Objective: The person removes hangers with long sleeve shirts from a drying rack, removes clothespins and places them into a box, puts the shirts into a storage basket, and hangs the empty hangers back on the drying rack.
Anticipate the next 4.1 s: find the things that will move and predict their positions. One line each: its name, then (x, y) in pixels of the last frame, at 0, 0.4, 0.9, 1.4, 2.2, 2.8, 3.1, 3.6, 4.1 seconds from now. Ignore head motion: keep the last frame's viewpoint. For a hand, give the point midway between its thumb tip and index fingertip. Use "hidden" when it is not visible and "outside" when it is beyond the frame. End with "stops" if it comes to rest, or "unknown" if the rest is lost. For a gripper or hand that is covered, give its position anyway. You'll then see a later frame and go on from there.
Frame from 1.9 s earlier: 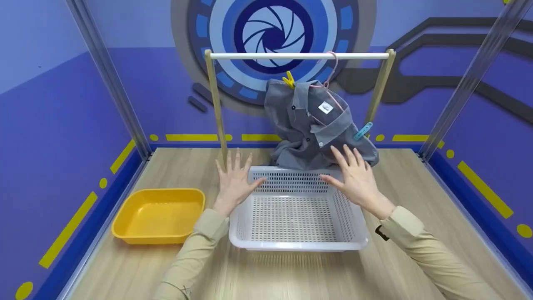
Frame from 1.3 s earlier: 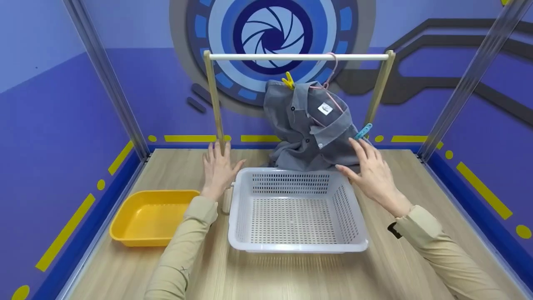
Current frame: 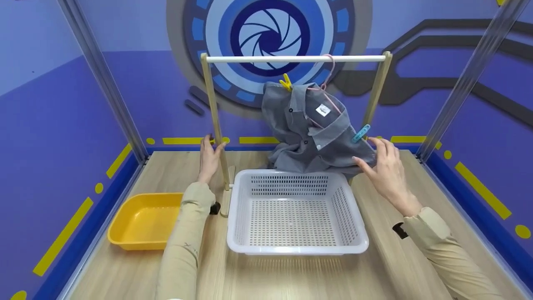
right hand: (365, 153) (370, 150) (368, 148) (367, 146) (363, 144) (366, 153) (366, 152) (369, 147) (372, 142)

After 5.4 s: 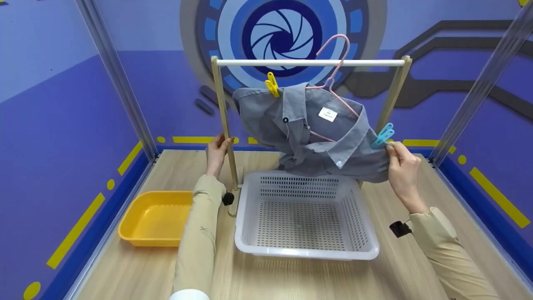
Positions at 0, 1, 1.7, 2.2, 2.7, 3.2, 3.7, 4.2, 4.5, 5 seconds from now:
gray long sleeve shirt: (315, 139) (311, 148) (309, 165) (310, 182) (309, 189) (308, 192) (307, 194) stops
pink hanger: (327, 88) (322, 102) (317, 124) (312, 146) (310, 158) (308, 160) (307, 163) (305, 166) stops
yellow clothespin: (272, 85) (266, 102) (264, 130) (263, 157) (263, 170) (261, 175) (260, 178) (259, 181) stops
blue clothespin: (384, 135) (382, 145) (379, 158) (374, 173) (372, 182) (370, 186) (368, 187) (366, 188) stops
right hand: (388, 149) (388, 158) (386, 171) (382, 184) (380, 193) (378, 196) (377, 197) (374, 199) stops

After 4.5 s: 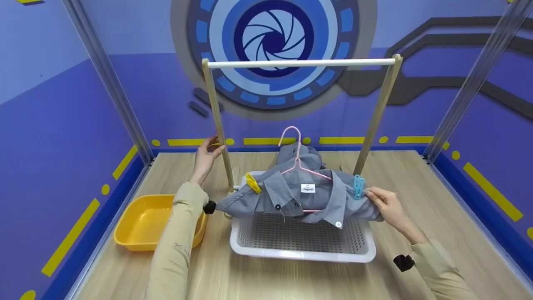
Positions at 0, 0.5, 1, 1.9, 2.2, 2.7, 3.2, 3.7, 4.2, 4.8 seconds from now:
yellow clothespin: (253, 183) (253, 185) (252, 186) (252, 186) (253, 187) (253, 187) (253, 187) (253, 184) (253, 181) (244, 174)
left hand: (225, 144) (222, 142) (238, 154) (259, 183) (257, 186) (259, 187) (257, 189) (255, 184) (252, 179) (248, 176)

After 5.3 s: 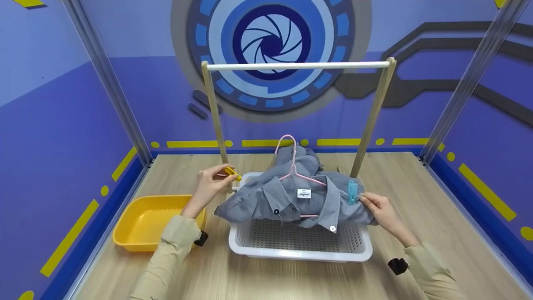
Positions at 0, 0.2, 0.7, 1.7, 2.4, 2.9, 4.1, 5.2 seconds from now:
yellow clothespin: (232, 173) (229, 175) (219, 178) (190, 189) (178, 196) (175, 201) (172, 225) (177, 226)
left hand: (239, 176) (235, 176) (226, 179) (200, 192) (191, 200) (188, 207) (184, 224) (185, 217)

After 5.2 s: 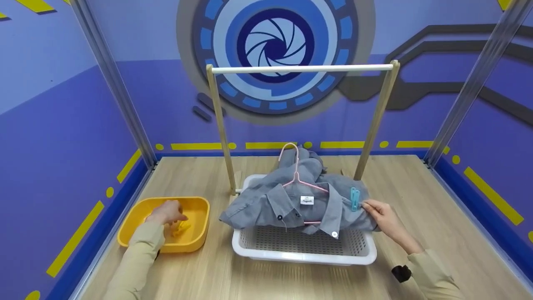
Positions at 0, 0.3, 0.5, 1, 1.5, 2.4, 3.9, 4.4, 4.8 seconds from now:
pink hanger: (297, 181) (296, 180) (296, 180) (296, 181) (296, 181) (297, 181) (296, 158) (296, 179) (296, 181)
left hand: (189, 220) (193, 215) (197, 212) (208, 202) (225, 196) (258, 189) (323, 188) (344, 191) (354, 195)

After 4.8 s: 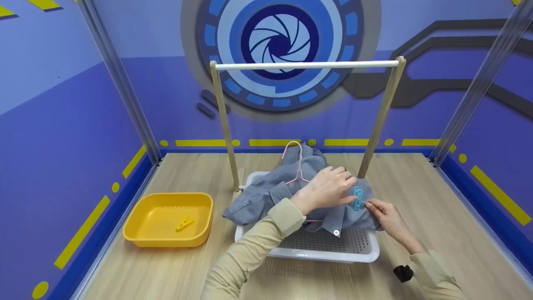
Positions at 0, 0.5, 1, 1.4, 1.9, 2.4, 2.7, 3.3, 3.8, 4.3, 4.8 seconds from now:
pink hanger: (299, 178) (299, 178) (299, 179) (300, 179) (300, 179) (300, 179) (300, 178) (300, 179) (299, 177) (300, 160) (300, 153)
blue clothespin: (358, 198) (358, 197) (358, 199) (358, 201) (357, 202) (359, 199) (358, 195) (350, 179) (341, 173) (332, 169) (324, 167)
left hand: (357, 193) (360, 194) (359, 195) (360, 196) (364, 198) (365, 194) (363, 191) (356, 182) (346, 178) (338, 175) (332, 173)

